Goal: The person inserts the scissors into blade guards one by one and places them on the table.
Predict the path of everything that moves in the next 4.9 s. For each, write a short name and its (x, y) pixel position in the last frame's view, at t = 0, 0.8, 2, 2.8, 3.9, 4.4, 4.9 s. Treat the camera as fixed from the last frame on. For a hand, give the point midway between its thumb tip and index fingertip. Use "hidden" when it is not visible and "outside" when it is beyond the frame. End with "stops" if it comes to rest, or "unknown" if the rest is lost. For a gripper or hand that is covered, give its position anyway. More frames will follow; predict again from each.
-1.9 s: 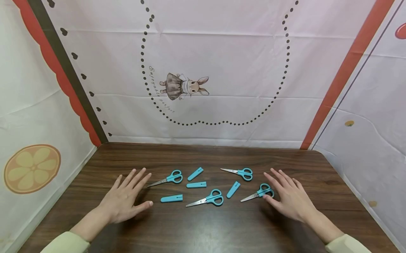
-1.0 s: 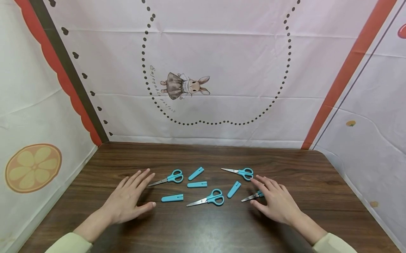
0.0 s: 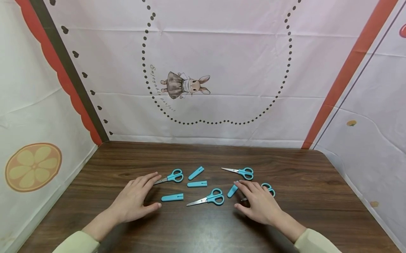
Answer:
left hand: (158, 191) (165, 193) (165, 200) (166, 200) (163, 202) (164, 201) (165, 197)
right hand: (232, 194) (218, 195) (211, 196) (211, 196) (212, 196) (214, 194) (216, 191)

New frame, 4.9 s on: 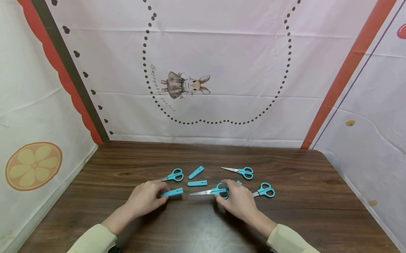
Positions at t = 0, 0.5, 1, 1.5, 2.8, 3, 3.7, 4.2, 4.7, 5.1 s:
blue-handled scissors: (213, 191) (216, 189) (220, 188) (222, 189) (225, 189) (226, 189) (223, 190) stops
blue blade guard: (172, 193) (176, 192) (182, 191) (188, 191) (191, 190) (193, 190) (198, 191) (200, 191) stops
left hand: (165, 197) (169, 196) (175, 194) (181, 194) (185, 193) (187, 192) (192, 194) (195, 193) stops
right hand: (216, 190) (219, 188) (223, 187) (225, 188) (229, 188) (229, 188) (226, 188) stops

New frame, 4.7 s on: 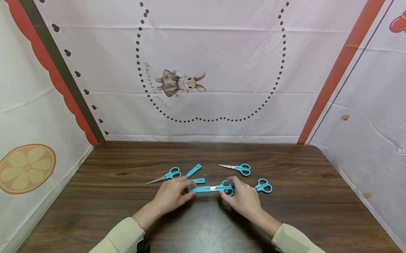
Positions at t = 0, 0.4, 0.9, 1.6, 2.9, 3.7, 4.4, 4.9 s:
blue-handled scissors: (218, 188) (218, 188) (218, 187) (218, 185) (216, 184) (214, 186) (206, 192) (196, 194)
blue blade guard: (199, 189) (199, 189) (200, 188) (202, 185) (205, 185) (202, 186) (194, 194) (184, 197)
left hand: (193, 191) (193, 191) (194, 191) (195, 187) (197, 186) (195, 188) (186, 197) (177, 200)
right hand: (222, 186) (222, 186) (222, 186) (221, 183) (218, 182) (217, 184) (208, 191) (200, 193)

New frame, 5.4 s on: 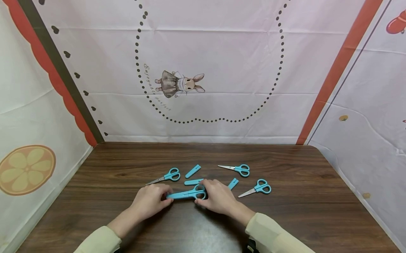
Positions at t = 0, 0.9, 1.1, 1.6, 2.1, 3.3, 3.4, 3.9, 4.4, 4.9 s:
left hand: (169, 199) (166, 202) (166, 202) (166, 202) (166, 202) (159, 200) (158, 200) (153, 198) (149, 196) (147, 196)
right hand: (195, 193) (192, 196) (193, 197) (193, 196) (192, 194) (182, 179) (180, 178) (172, 174) (168, 172) (167, 174)

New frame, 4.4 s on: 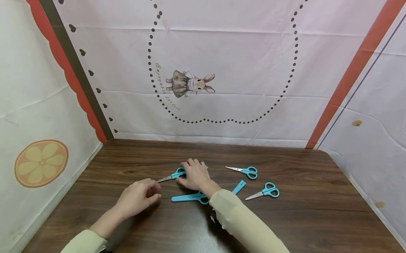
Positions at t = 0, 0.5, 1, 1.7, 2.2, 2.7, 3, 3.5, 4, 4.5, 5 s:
blue-handled scissors: (174, 176) (174, 176) (174, 176) (180, 172) (191, 168) (202, 167) (208, 166) (219, 163) (226, 165) (230, 168) (231, 172)
left hand: (157, 194) (155, 194) (155, 195) (159, 195) (165, 195) (176, 192) (181, 188) (191, 184) (195, 183) stops
right hand: (176, 171) (174, 173) (176, 173) (182, 169) (194, 165) (205, 165) (211, 165) (222, 162) (229, 164) (233, 167) (233, 171)

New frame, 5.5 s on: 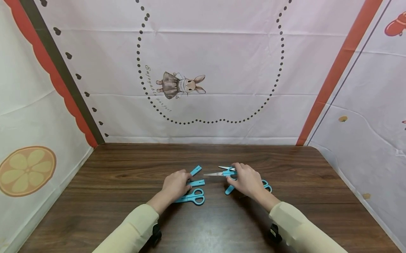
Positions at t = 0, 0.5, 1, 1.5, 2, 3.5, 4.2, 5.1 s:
blue-handled scissors: (225, 174) (226, 175) (227, 177) (225, 179) (224, 181) (216, 182) stops
right hand: (228, 172) (228, 173) (229, 175) (228, 177) (226, 178) (218, 180) stops

